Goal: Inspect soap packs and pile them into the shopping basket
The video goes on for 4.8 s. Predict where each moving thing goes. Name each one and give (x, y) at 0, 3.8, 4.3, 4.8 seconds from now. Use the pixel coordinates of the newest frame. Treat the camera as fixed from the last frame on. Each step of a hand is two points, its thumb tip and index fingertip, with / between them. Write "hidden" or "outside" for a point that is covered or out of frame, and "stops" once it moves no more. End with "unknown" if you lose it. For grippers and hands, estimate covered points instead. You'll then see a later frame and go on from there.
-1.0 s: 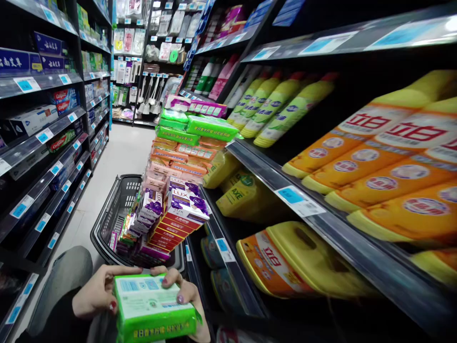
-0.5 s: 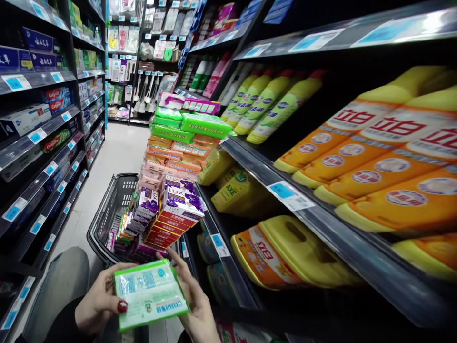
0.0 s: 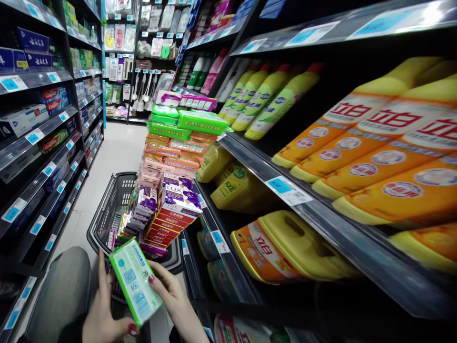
magenta soap pack: (199, 102) (199, 102) (187, 94) (241, 183)
magenta soap pack: (169, 97) (169, 97) (159, 85) (93, 192)
right hand: (147, 271)/(138, 259) (243, 90)/(242, 83) (191, 80)/(192, 84) (305, 135)/(218, 147)

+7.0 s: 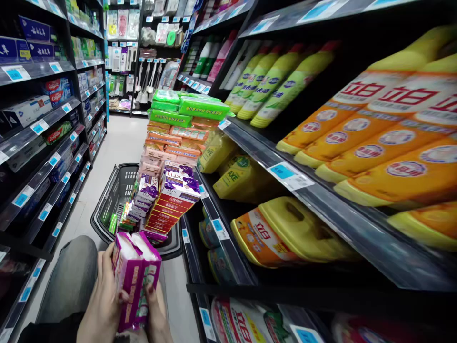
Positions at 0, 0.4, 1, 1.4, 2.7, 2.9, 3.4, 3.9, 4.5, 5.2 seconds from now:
magenta soap pack: (146, 279) (127, 273) (125, 271) (126, 274) (171, 264) (162, 271) (150, 278) (174, 277) (118, 205) (118, 212)
magenta soap pack: (128, 281) (114, 268) (111, 270) (108, 270) (102, 264) (100, 263) (99, 264) (84, 265) (79, 260) (85, 244)
left hand: (123, 283)/(116, 242) (131, 261)/(119, 243) (115, 260)/(125, 261) (116, 261)/(120, 261) (105, 255)/(109, 245) (102, 254)/(107, 243) (99, 254)/(107, 244) (78, 251)/(97, 250) (73, 245)/(92, 246) (79, 230)/(93, 233)
right hand: (145, 278)/(141, 257) (133, 272)/(133, 250) (131, 267)/(129, 258) (133, 267)/(133, 265) (176, 271)/(180, 258) (165, 279)/(174, 267) (164, 292)/(159, 286) (180, 276)/(167, 262) (111, 209)/(117, 207) (112, 217)/(117, 216)

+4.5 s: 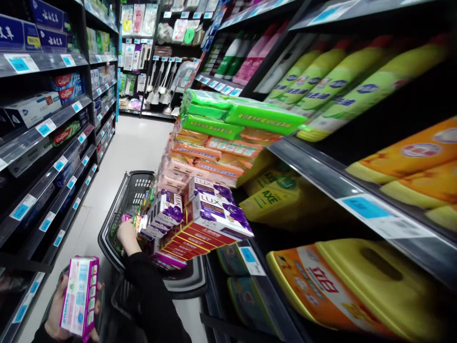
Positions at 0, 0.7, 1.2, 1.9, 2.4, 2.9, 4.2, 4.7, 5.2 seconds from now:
magenta soap pack: (127, 220) (128, 230) (124, 232) (120, 233) stops
magenta soap pack: (80, 296) (87, 266) (88, 271) (135, 326) (136, 315) (135, 342) (121, 311) (151, 327) outside
left hand: (73, 277)/(97, 280) (82, 254)/(99, 260) (84, 252)/(102, 257) (111, 294)/(124, 264) (120, 272)/(111, 310) (102, 324)/(129, 269) outside/(104, 262) (134, 342)/(150, 291) outside/(130, 318)
right hand: (119, 225)/(125, 222) (119, 230)/(123, 229) (118, 226)/(122, 226) (158, 313)/(121, 301) (154, 298)/(119, 309) (163, 309)/(121, 320) (157, 317)/(144, 275) unknown

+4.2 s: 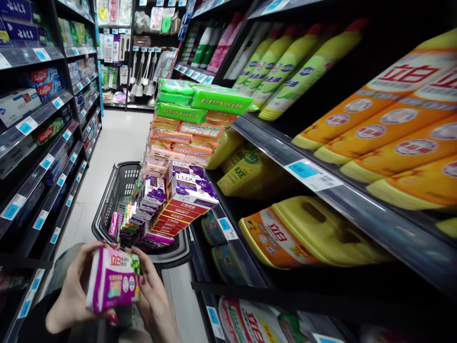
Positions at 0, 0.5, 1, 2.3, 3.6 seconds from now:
magenta soap pack: (114, 278) (141, 287) (107, 314) hidden (142, 236)
left hand: (108, 312)/(97, 242) (128, 302)/(138, 258) (105, 322)/(122, 281) (122, 214)/(119, 209) (130, 236)/(133, 234)

